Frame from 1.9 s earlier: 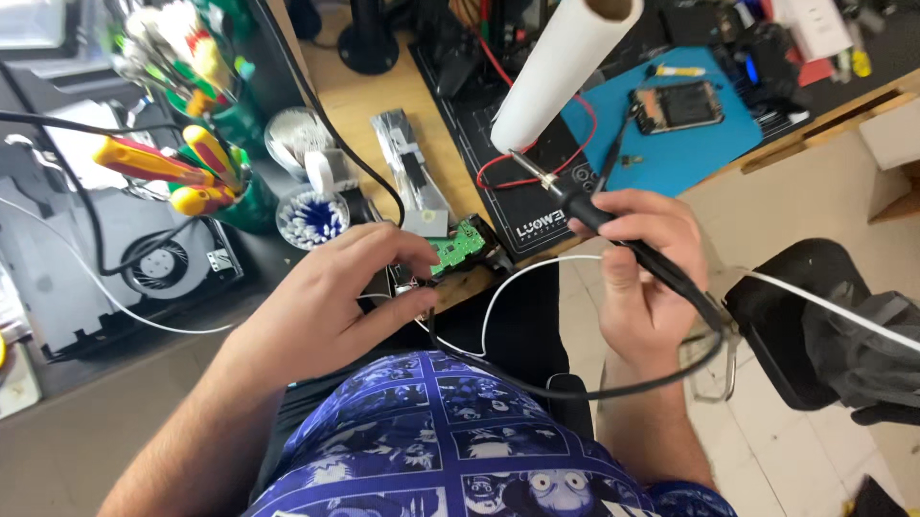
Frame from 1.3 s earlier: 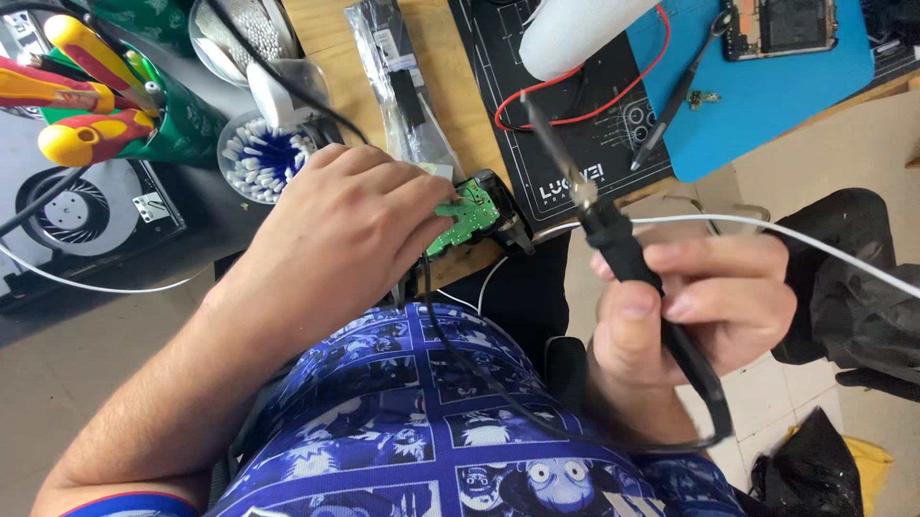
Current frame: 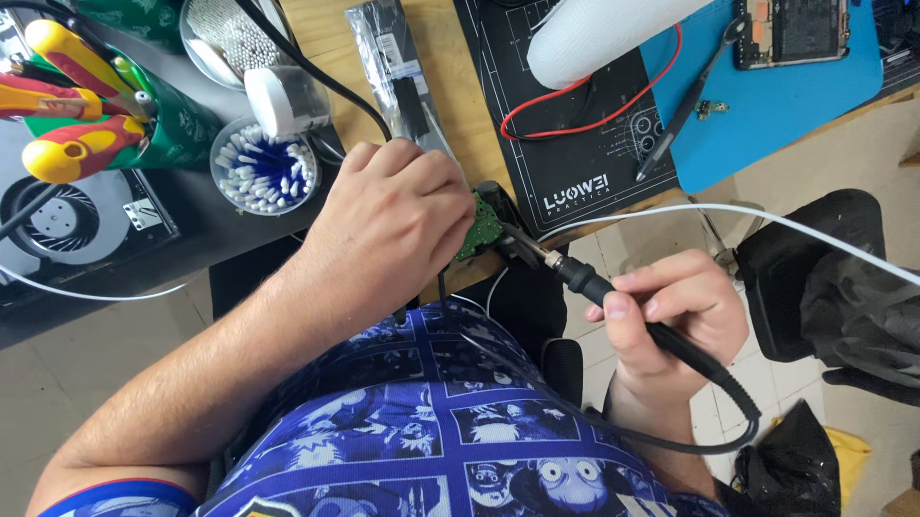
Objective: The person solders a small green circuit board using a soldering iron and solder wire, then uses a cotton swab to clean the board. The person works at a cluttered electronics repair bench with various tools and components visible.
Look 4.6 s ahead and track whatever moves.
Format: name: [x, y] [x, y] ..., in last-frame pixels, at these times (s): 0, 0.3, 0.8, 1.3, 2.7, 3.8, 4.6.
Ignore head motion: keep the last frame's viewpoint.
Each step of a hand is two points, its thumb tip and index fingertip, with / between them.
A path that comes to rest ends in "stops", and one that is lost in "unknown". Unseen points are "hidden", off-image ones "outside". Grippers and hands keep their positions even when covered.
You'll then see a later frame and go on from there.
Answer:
black soldering iron: [621, 304] [617, 293] [620, 285] [622, 277] [615, 264] [621, 258] [623, 250]
right hand: [612, 290]/[653, 319] [612, 278]/[651, 303] [615, 266]/[651, 285] [620, 253]/[649, 275] [609, 240]/[646, 264] [620, 232]/[653, 256] [621, 221]/[654, 242]

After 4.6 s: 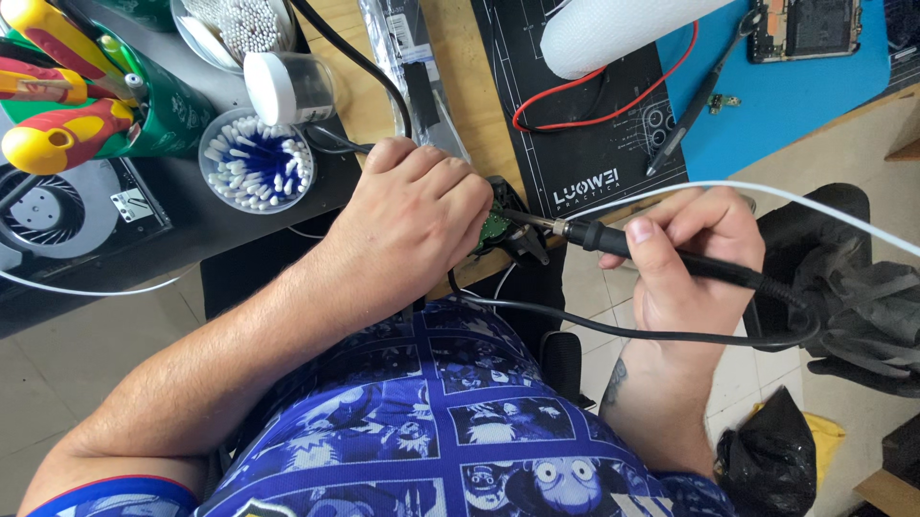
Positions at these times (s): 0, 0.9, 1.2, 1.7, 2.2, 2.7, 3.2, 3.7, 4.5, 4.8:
black soldering iron: [640, 248] [639, 232] [637, 233] [634, 225] [631, 222] [661, 243] [642, 233] [637, 229] [667, 255] [692, 286]
left hand: [490, 193]/[459, 210] [486, 195]/[458, 214] [485, 198]/[459, 213] [484, 197]/[459, 209] [484, 197]/[463, 206] [481, 199]/[466, 204] [481, 203]/[480, 195] [470, 190]/[485, 182] [467, 202]/[478, 178] [468, 204]/[475, 186]
right hand: [639, 220]/[671, 241] [633, 201]/[667, 219] [629, 211]/[668, 223] [629, 197]/[669, 212] [624, 198]/[666, 212] [663, 216]/[700, 231] [642, 205]/[677, 221] [637, 202]/[670, 215] [676, 231]/[707, 245] [692, 284]/[734, 280]

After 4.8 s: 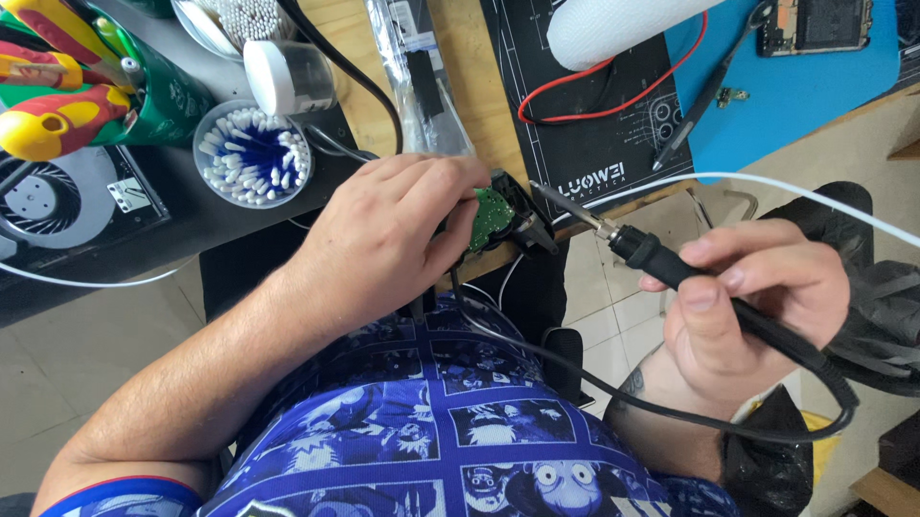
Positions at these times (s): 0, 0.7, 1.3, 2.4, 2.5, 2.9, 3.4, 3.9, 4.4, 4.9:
black soldering iron: [697, 284] [695, 315] [721, 335] [741, 353] [691, 355] [616, 347] [601, 332] [603, 319] [620, 317] [635, 329]
opened game controller with green circuit board: [489, 218] [461, 237] [461, 237] [461, 237] [461, 237] [465, 228] [467, 224] [463, 226] stops
left hand: [470, 199]/[478, 181] [345, 244]/[328, 251] [381, 263]/[368, 258] [444, 350]/[376, 353] [414, 313]/[390, 308] [444, 288]/[396, 305] [444, 266]/[402, 297] [413, 256]/[391, 287] [420, 256]/[392, 288] [419, 253]/[386, 293]
right hand: [698, 282]/[740, 278] [701, 327]/[741, 317] [729, 386]/[765, 345] [753, 375]/[799, 368] [687, 366]/[759, 367] [575, 336]/[633, 355] [576, 311]/[627, 325] [572, 324]/[602, 311] [579, 296]/[637, 306] [606, 314]/[666, 324]

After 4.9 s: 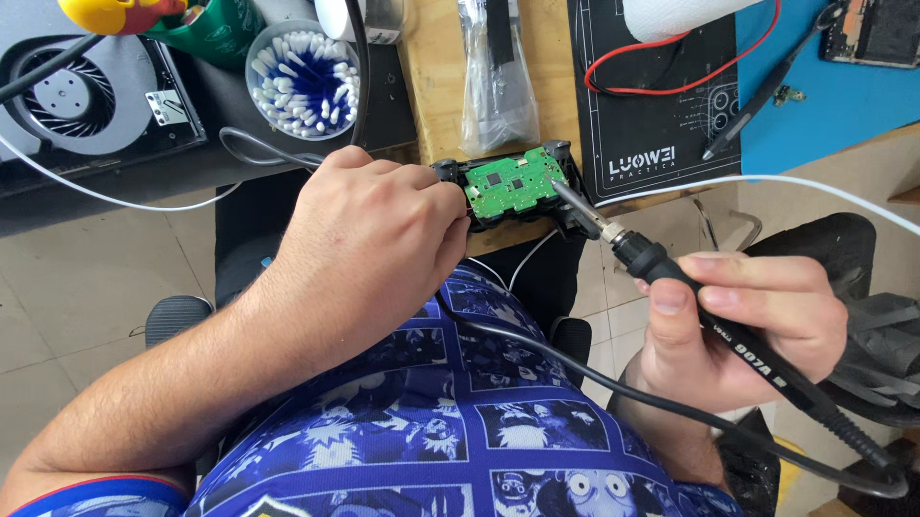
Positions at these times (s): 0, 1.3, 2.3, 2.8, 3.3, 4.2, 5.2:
black soldering iron: [694, 302] [641, 269] [639, 263] [635, 262] [633, 261] [641, 265] [740, 328]
opened game controller with green circuit board: [509, 187] [509, 186] [510, 187] [509, 186] [509, 185] [507, 188] [554, 194]
left hand: [466, 206]/[426, 244] [477, 220]/[430, 247] [468, 211]/[425, 244] [456, 212]/[424, 243] [459, 214]/[422, 244] [450, 219]/[434, 240] [559, 172]/[534, 173]
right hand: [668, 282]/[726, 301] [598, 233]/[647, 259] [594, 231]/[645, 252] [589, 228]/[638, 250] [589, 227]/[639, 249] [600, 233]/[650, 249] [728, 302]/[768, 329]

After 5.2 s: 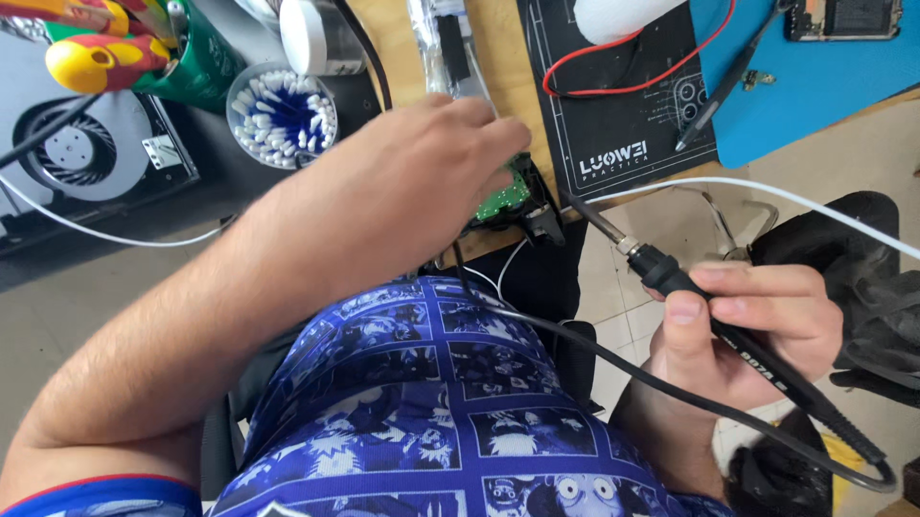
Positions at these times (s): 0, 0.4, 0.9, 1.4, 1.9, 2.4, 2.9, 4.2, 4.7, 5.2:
black soldering iron: [704, 313] [722, 323] [699, 320] [701, 321] [706, 341] [694, 331] [677, 310] [629, 288] [626, 284] [622, 275]
opened game controller with green circuit board: [503, 198] [506, 206] [471, 214] [453, 228] [476, 228] [508, 207] [508, 207] [509, 202] [506, 200] [501, 204]
left hand: [514, 177]/[493, 180] [477, 149]/[496, 174] [469, 134]/[481, 165] [531, 225]/[516, 176] [519, 166]/[486, 144] [474, 111]/[502, 112] [365, 216]/[382, 207] [467, 156]/[494, 136] [476, 156]/[487, 154] [477, 169]/[482, 163]
right hand: [688, 288]/[734, 312] [699, 310]/[739, 324] [674, 307]/[713, 321] [677, 315]/[718, 327] [678, 332]/[716, 347] [668, 332]/[709, 340] [644, 309]/[688, 315] [593, 273]/[626, 287] [590, 271]/[622, 286] [592, 263]/[626, 267]

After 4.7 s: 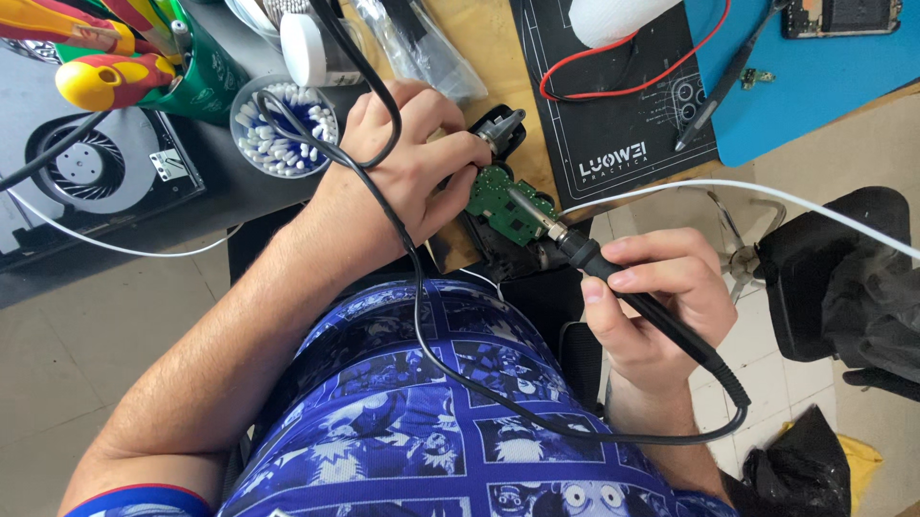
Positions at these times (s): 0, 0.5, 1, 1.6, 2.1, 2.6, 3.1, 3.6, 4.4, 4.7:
black soldering iron: [625, 284] [621, 276] [617, 275] [632, 275] [620, 290] [583, 303] [582, 296] stops
right hand: [589, 272]/[622, 287] [591, 264]/[625, 267] [584, 267]/[623, 277] [608, 265]/[647, 268] [577, 269]/[624, 300] [546, 293]/[591, 299] [554, 287]/[592, 289] [541, 288]/[582, 293] [544, 279]/[583, 291] [552, 280]/[587, 280]

